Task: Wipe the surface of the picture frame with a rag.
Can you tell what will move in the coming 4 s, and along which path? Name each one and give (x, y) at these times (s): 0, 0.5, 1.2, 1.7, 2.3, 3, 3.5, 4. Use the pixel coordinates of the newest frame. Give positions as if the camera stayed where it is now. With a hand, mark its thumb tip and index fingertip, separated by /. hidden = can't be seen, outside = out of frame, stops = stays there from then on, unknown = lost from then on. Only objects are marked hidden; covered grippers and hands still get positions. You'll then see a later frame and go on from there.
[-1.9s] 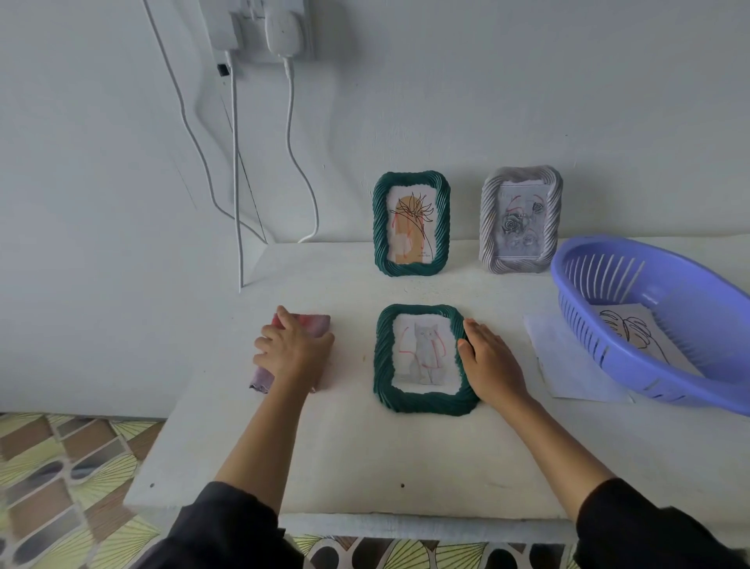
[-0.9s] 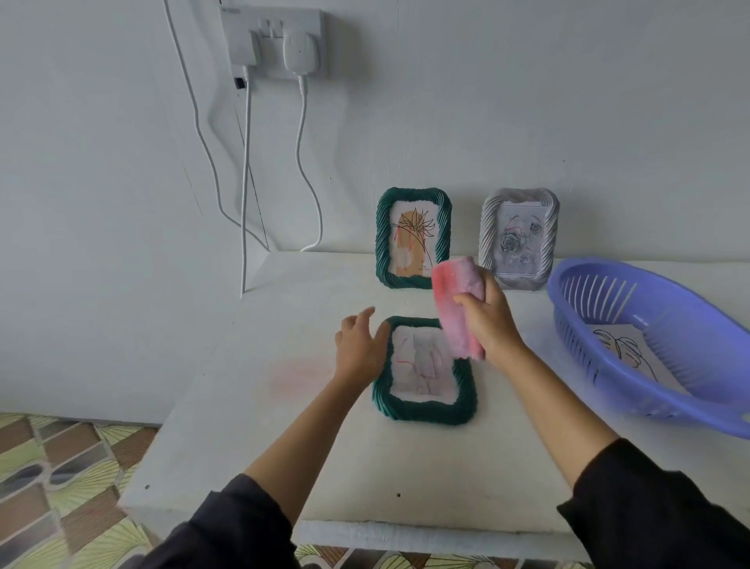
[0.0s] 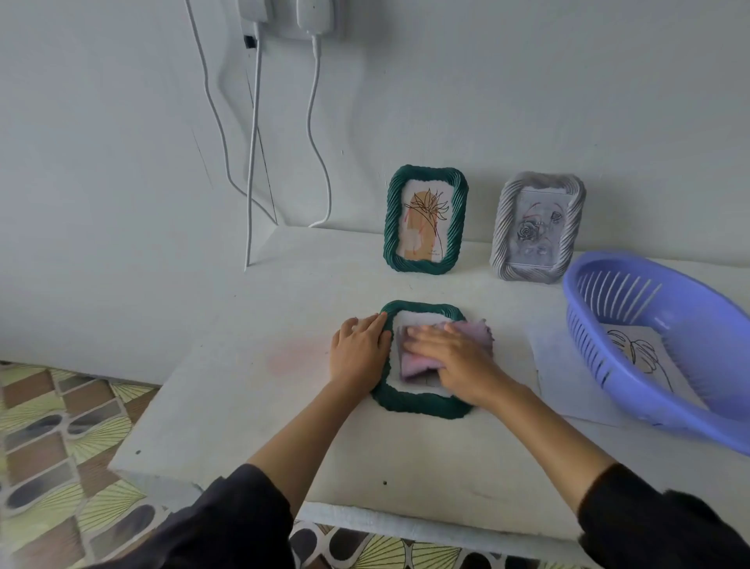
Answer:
pink tie-dye rag: (446, 350) (455, 353) (455, 377) (453, 313) (328, 327) (319, 334) (314, 338) (314, 338)
green picture frame with cat drawing: (423, 359) (423, 359) (421, 358) (424, 362) (424, 362) (424, 362) (425, 358) (401, 284)
left hand: (384, 327)/(383, 307) (388, 328)/(382, 308) (387, 327)/(384, 308) (426, 281)/(444, 311) (318, 299)/(320, 303) (333, 322)/(320, 294) (392, 339)/(377, 345) (366, 277)/(358, 268)
right hand: (440, 353)/(402, 333) (454, 356)/(413, 343) (460, 381)/(412, 373) (449, 292)/(441, 283) (459, 340)/(467, 318) (460, 341)/(468, 318) (454, 349)/(472, 360) (438, 289)/(447, 274)

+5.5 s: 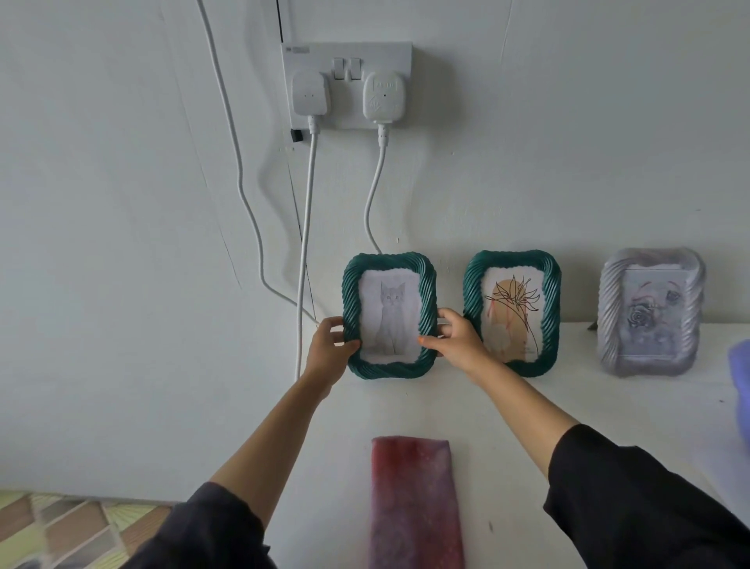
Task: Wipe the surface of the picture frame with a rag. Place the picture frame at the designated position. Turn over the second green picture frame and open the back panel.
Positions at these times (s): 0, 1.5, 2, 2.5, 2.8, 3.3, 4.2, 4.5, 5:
green rope-edged picture frame: (512, 312) (514, 324) (565, 361) (708, 504) (675, 534) (614, 523) (596, 516) stops
brown cardboard back panel: hidden hidden hidden hidden outside (619, 528) (601, 516) stops
paper with orange flower drawing: (512, 313) (525, 326) (594, 373) outside hidden hidden hidden hidden hidden
left hand: (354, 343)/(346, 323) (478, 355)/(469, 304) (514, 399)/(498, 342) (620, 415)/(599, 390) (598, 446)/(639, 457) (557, 505)/(551, 485) (536, 438)/(534, 432) (535, 439)/(528, 432) (534, 430)/(526, 432)
right hand: (418, 339)/(424, 317) (563, 352)/(567, 298) (632, 389)/(630, 330) (709, 476)/(689, 421) (657, 519)/(619, 466) (655, 562)/(626, 507) (639, 443)/(615, 440) (629, 438)/(617, 439) (624, 442)/(622, 445)

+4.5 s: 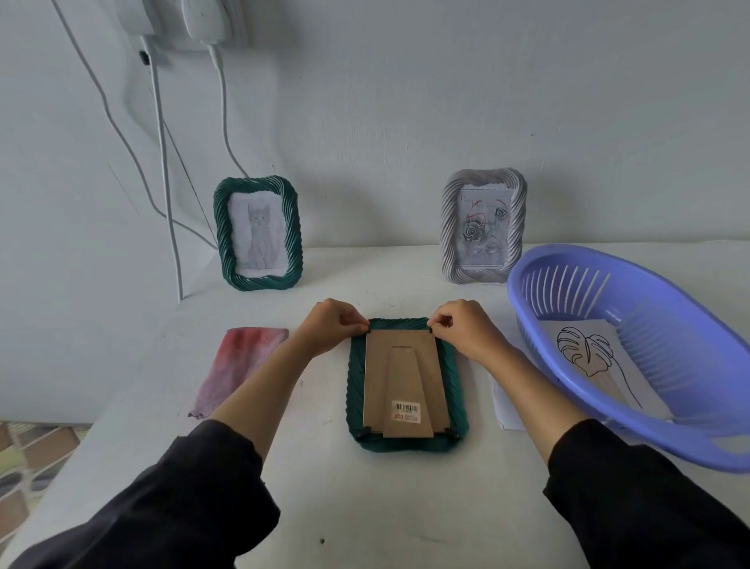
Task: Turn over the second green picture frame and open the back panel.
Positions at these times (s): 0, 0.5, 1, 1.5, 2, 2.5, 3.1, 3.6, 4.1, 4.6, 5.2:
pink tie-dye rag: (238, 368) (238, 368) (238, 368) (238, 368) (238, 368) (238, 368) (238, 368) (238, 368) (238, 368) (238, 368) (207, 374)
brown cardboard back panel: (405, 382) (403, 382) (404, 381) (407, 381) (406, 385) (405, 386) (407, 379) (411, 373) (359, 351) (306, 373) (307, 379)
paper with orange flower drawing: hidden hidden hidden hidden hidden hidden hidden outside outside (393, 411) (408, 380)
left hand: (363, 327)/(364, 325) (365, 322)/(362, 325) (369, 320)/(363, 325) (374, 410)/(380, 405) (377, 443)/(374, 425) (380, 443)/(380, 435) (365, 370)/(367, 367) (372, 354)/(376, 352) (321, 348)/(323, 326) (270, 364)/(276, 345) (265, 336)/(269, 346)
right hand: (436, 324)/(430, 326) (430, 326)/(430, 329) (434, 320)/(433, 325) (446, 387)/(440, 387) (440, 455)/(445, 426) (437, 455)/(443, 443) (445, 379)/(442, 360) (452, 380)/(442, 361) (441, 382)/(435, 357) stops

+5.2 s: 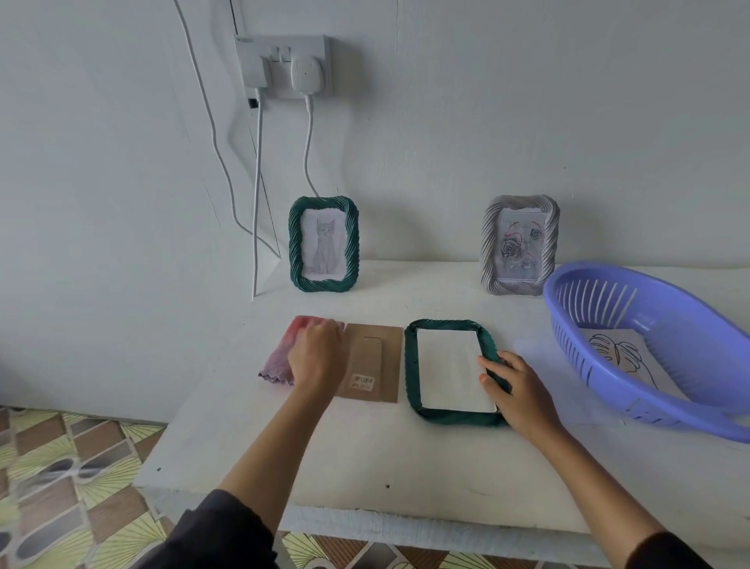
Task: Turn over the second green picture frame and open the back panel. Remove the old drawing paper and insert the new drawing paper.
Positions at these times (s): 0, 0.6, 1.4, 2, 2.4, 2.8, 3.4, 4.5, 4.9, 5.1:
paper with orange flower drawing: (454, 371) (454, 371) (453, 370) (519, 337) (563, 372) (571, 375) (573, 399) (573, 399) (573, 399) hidden
paper with monstera leaf drawing: (622, 358) (622, 358) (622, 358) hidden hidden hidden (624, 360) (641, 305) (485, 335) (471, 353)
purple plastic basket: (655, 348) (655, 348) (655, 348) (664, 347) (674, 341) (673, 344) (663, 348) stops
left hand: (336, 322)/(336, 333) (314, 337)/(305, 327) (428, 364)/(414, 354) (478, 332)/(481, 334) (527, 366)/(521, 357) (540, 369)/(528, 359) (549, 336)/(518, 340) (582, 289)/(579, 297) (466, 330)/(479, 337) (447, 346)/(453, 354)
right hand: (483, 374)/(477, 356) (483, 374)/(478, 354) (480, 374)/(484, 347) (581, 361)/(574, 312) (587, 345)/(579, 298) (580, 350)/(573, 304) (628, 341)/(648, 340) (657, 299)/(678, 322) (499, 326)/(504, 309) (489, 359)/(498, 330)

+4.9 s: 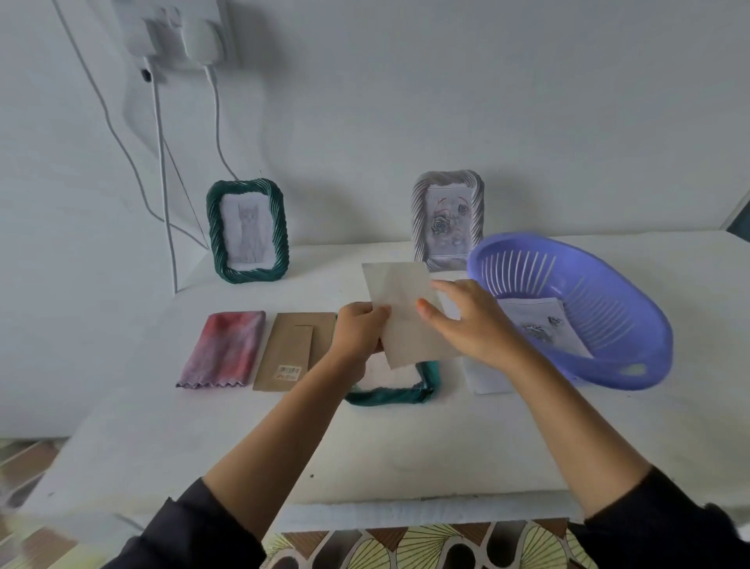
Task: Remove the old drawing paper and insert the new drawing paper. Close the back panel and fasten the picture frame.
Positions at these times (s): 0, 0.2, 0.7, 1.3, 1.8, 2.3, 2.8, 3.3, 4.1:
brown cardboard back panel: (295, 351) (295, 351) (295, 351) (295, 351) (301, 352) (300, 350) (302, 305) (390, 342) (389, 341)
paper with monstera leaf drawing: (407, 313) (399, 332) (389, 356) (388, 345) stops
left hand: (387, 310)/(400, 316) (372, 327)/(380, 335) (363, 347)/(348, 328) (364, 334)/(355, 316) (307, 340)/(282, 331) (320, 344)/(285, 326) (296, 295)/(272, 269) (382, 329)/(356, 316) (382, 329)/(366, 339)
right hand: (414, 303)/(424, 285) (415, 337)/(424, 307) (404, 344)/(411, 325) (408, 343)/(409, 326) (408, 342)/(408, 326) (407, 342)/(407, 326) (410, 324)/(411, 306) (421, 338)/(412, 322) (425, 329)/(412, 330)

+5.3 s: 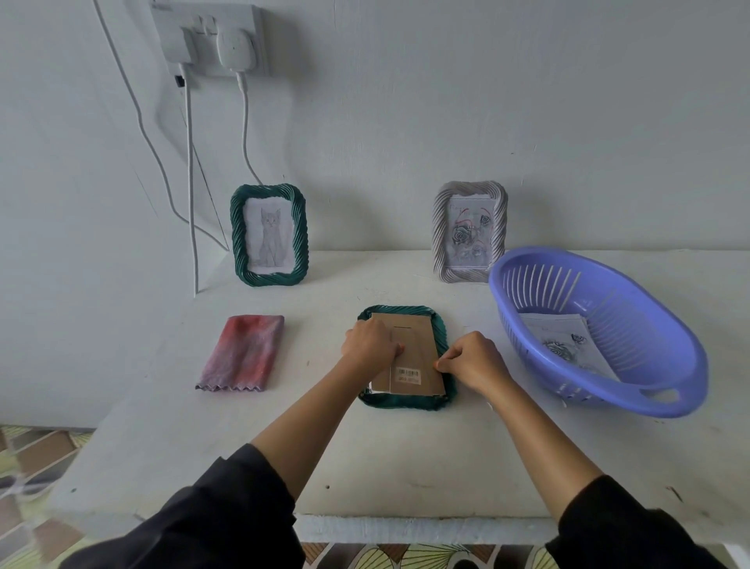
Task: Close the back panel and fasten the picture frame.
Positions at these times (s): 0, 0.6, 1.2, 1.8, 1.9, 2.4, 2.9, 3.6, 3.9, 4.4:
left hand: (398, 339)/(380, 345) (396, 341)/(377, 343) (391, 355)/(375, 324) (369, 379)/(354, 374) (369, 382)/(355, 375) (372, 393)/(374, 382) (374, 394)/(369, 391) (374, 360)/(373, 359) (365, 317)/(363, 307) (374, 315)/(372, 304)
right hand: (437, 364)/(440, 367) (434, 362)/(436, 366) (431, 359)/(430, 356) (423, 397)/(439, 382) (423, 397)/(439, 382) (424, 399)/(432, 386) (428, 395)/(438, 401) (428, 375)/(431, 378) (431, 314)/(430, 304) (426, 315)/(427, 306)

